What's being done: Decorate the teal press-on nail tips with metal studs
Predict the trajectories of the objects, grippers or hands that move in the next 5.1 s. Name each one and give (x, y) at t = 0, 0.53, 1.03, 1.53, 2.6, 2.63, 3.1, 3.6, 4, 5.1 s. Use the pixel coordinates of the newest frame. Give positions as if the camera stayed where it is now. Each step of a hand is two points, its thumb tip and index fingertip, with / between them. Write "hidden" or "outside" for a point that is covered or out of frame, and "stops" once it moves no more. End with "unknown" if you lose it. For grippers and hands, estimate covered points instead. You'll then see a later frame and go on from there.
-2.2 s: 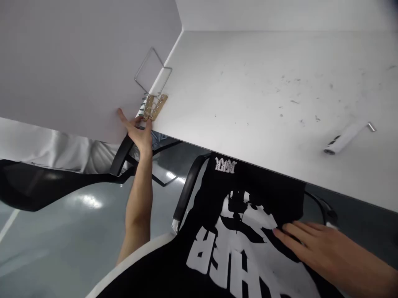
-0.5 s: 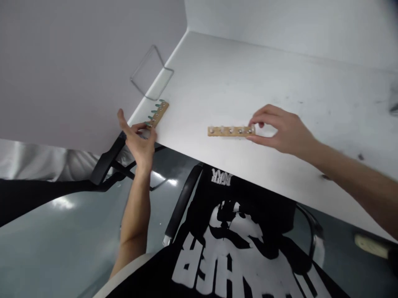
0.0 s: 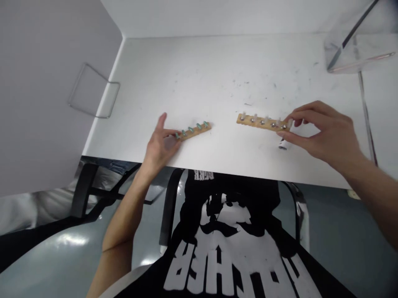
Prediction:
wooden stand with clear nail tips: (262, 123) (247, 112) (244, 115) (245, 112) (244, 115) (245, 114) (245, 108) (251, 109) stops
wooden stand with teal nail tips: (193, 131) (244, 140) (248, 134) stops
small silver metal rod: (310, 118) (310, 118) (310, 118) (310, 118) hidden hidden (301, 101) (290, 102) (279, 112) (274, 115)
left hand: (179, 143)/(163, 113) (223, 140)/(239, 115) (226, 139)/(240, 112) (223, 138)/(238, 110) (221, 120)/(227, 83) (221, 120)/(227, 83) (228, 126)/(227, 78) (231, 117)/(239, 82) (230, 117)/(241, 85) (230, 118)/(246, 82)
right hand: (281, 133)/(286, 122) (262, 118)/(265, 111) (257, 123)/(259, 113) unknown

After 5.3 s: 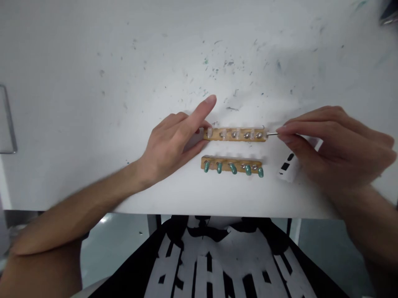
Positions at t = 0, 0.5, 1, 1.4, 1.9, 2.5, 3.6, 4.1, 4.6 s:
wooden stand with clear nail tips: (234, 134) (233, 134) (233, 135) (234, 135) (233, 135) (234, 136) (224, 133) (222, 137) (224, 143)
left hand: (205, 139)/(223, 95) (207, 141)/(221, 94) (205, 140)/(220, 96) (207, 142)/(220, 98) (207, 144)/(221, 98) (204, 141)/(214, 101) (202, 143)/(199, 127) (201, 147)/(198, 133) (200, 149)/(198, 140)
right hand: (282, 141)/(284, 133) (284, 143)/(285, 135) (283, 139)/(283, 132) (281, 140)/(283, 133) (282, 141)/(278, 134) (289, 138)/(286, 130) (262, 115)/(258, 107) (268, 127)/(258, 108) (287, 131)/(268, 128)

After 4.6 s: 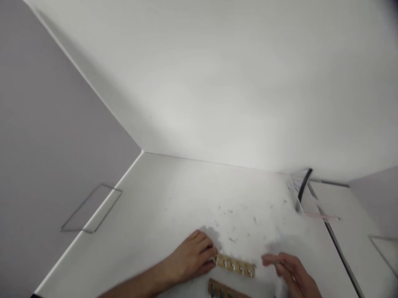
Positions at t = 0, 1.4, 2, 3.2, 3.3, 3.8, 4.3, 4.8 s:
wooden stand with clear nail tips: (235, 266) (241, 263) stops
small silver metal rod: hidden (267, 276) (267, 280) (264, 268) (263, 269) (273, 271) (274, 273) (267, 274)
left hand: (216, 265)/(216, 255) (222, 264)/(224, 250) stops
right hand: (280, 272)/(268, 261) (275, 284)/(271, 280) (275, 289)/(273, 284) (272, 276)/(269, 272) (272, 276)/(269, 273) (281, 280)/(281, 279) (281, 283)/(282, 280) (274, 282)/(274, 278)

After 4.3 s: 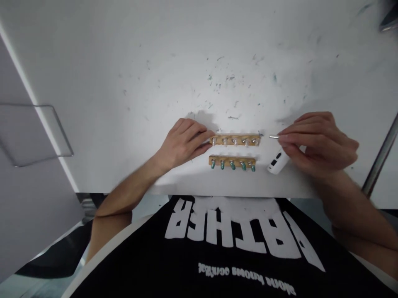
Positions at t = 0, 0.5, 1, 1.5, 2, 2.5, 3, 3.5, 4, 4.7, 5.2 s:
small silver metal rod: (274, 137) (264, 140) (261, 141) (260, 140) (261, 139) (260, 143) (261, 137) (261, 137) (265, 139) stops
right hand: (279, 143)/(285, 141) (271, 143)/(273, 142) (269, 146)/(269, 144) (269, 144)/(269, 143) (270, 144)/(269, 142) (267, 147)/(268, 146) (270, 142)/(270, 139) (270, 142)/(268, 140) (274, 144)/(274, 143) stops

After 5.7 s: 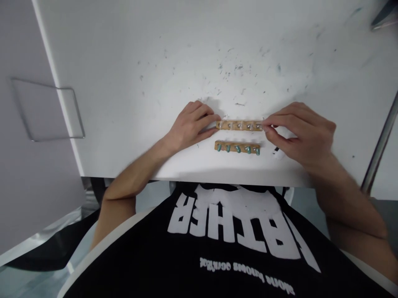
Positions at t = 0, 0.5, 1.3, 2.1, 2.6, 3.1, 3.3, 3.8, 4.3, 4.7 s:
small silver metal rod: (261, 124) (258, 124) (257, 127) (261, 122) (269, 118) (268, 118) (268, 118) (268, 118) (258, 124) (255, 127)
right hand: (267, 128)/(267, 124) (265, 130)/(264, 124) (264, 134)/(264, 129) (270, 127)/(267, 123) (275, 123)/(276, 118) (293, 112)/(299, 109) (285, 113)/(277, 112) (276, 123)/(273, 117) (266, 130)/(266, 125) (262, 131)/(262, 129)

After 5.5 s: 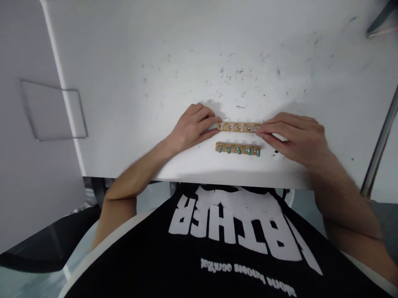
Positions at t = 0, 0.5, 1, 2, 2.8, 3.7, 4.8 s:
small silver metal rod: (254, 130) (258, 125) (255, 128) (246, 123) (244, 127) stops
right hand: (261, 134)/(259, 132) (267, 129)/(265, 126) (263, 134)/(261, 132) (259, 128)/(253, 125) (255, 132)/(249, 128) (253, 129)/(249, 128) (255, 134)/(250, 132)

